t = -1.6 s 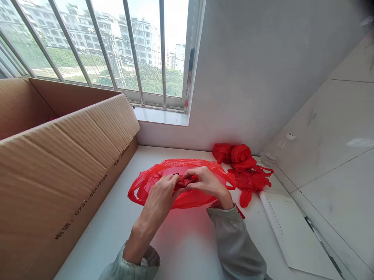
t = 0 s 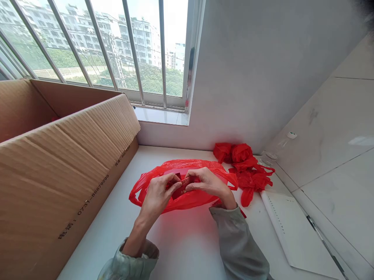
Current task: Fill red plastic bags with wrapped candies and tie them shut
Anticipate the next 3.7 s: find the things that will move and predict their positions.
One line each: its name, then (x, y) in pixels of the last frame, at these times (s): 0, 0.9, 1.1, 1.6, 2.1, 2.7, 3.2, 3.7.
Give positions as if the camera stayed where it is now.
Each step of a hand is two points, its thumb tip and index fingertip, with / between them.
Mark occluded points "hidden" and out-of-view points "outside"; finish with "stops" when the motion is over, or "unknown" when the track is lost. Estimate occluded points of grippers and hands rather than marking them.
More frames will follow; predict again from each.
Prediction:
red wrapped candy with gold print: (182, 187) (184, 189) (183, 187) (180, 177) (183, 182) (182, 182) (180, 186) (182, 185)
left hand: (183, 181)/(181, 189) (183, 183)/(183, 189) (182, 178)/(181, 184) (183, 181)/(179, 180) (180, 195)/(177, 189) (185, 187)/(181, 180) (184, 195)/(176, 195) (175, 190)/(175, 183)
right hand: (186, 189)/(188, 188) (185, 181)/(186, 186) (187, 177)/(188, 183) (187, 182)/(185, 172) (194, 186)/(190, 182) (193, 187)/(191, 183) (186, 192)/(193, 187) (191, 182)/(192, 185)

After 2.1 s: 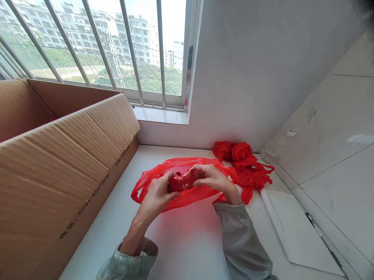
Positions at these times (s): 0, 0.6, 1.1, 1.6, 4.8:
red plastic bag: (182, 184) (182, 184) (182, 184) (183, 179) (167, 188)
left hand: (180, 193)/(177, 188) (185, 186)/(181, 179) (184, 193)/(177, 194) (175, 189)/(175, 182) (173, 188)/(178, 182)
right hand: (194, 185)/(190, 180) (193, 186)/(191, 182) (187, 190)/(193, 186) (191, 181)/(192, 183) (188, 179)/(185, 178)

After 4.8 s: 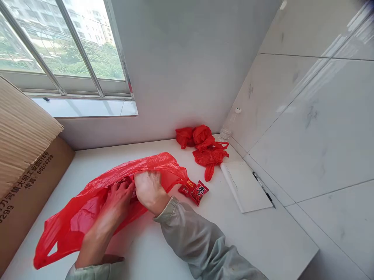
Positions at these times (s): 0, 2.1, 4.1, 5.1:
red plastic bag: (111, 201) (128, 202) (128, 199) (123, 203)
dark red wrapped candy: hidden hidden (148, 204) (163, 219)
left hand: (128, 195)/(135, 187) (72, 235)/(81, 241) (94, 221)/(105, 202) (72, 232)/(103, 210)
right hand: (140, 182)/(137, 182) (185, 191)/(187, 190) (135, 218)/(144, 212) (157, 229)/(166, 228)

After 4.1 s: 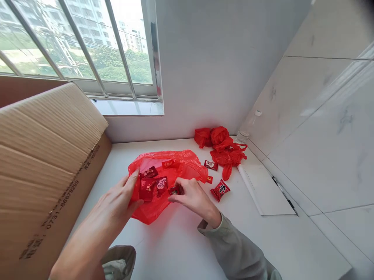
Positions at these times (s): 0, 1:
dark red wrapped candy: (177, 190) (192, 203)
left hand: (142, 195)/(147, 182) (131, 199)/(147, 188)
right hand: (167, 199)/(175, 196) (187, 210)/(195, 210)

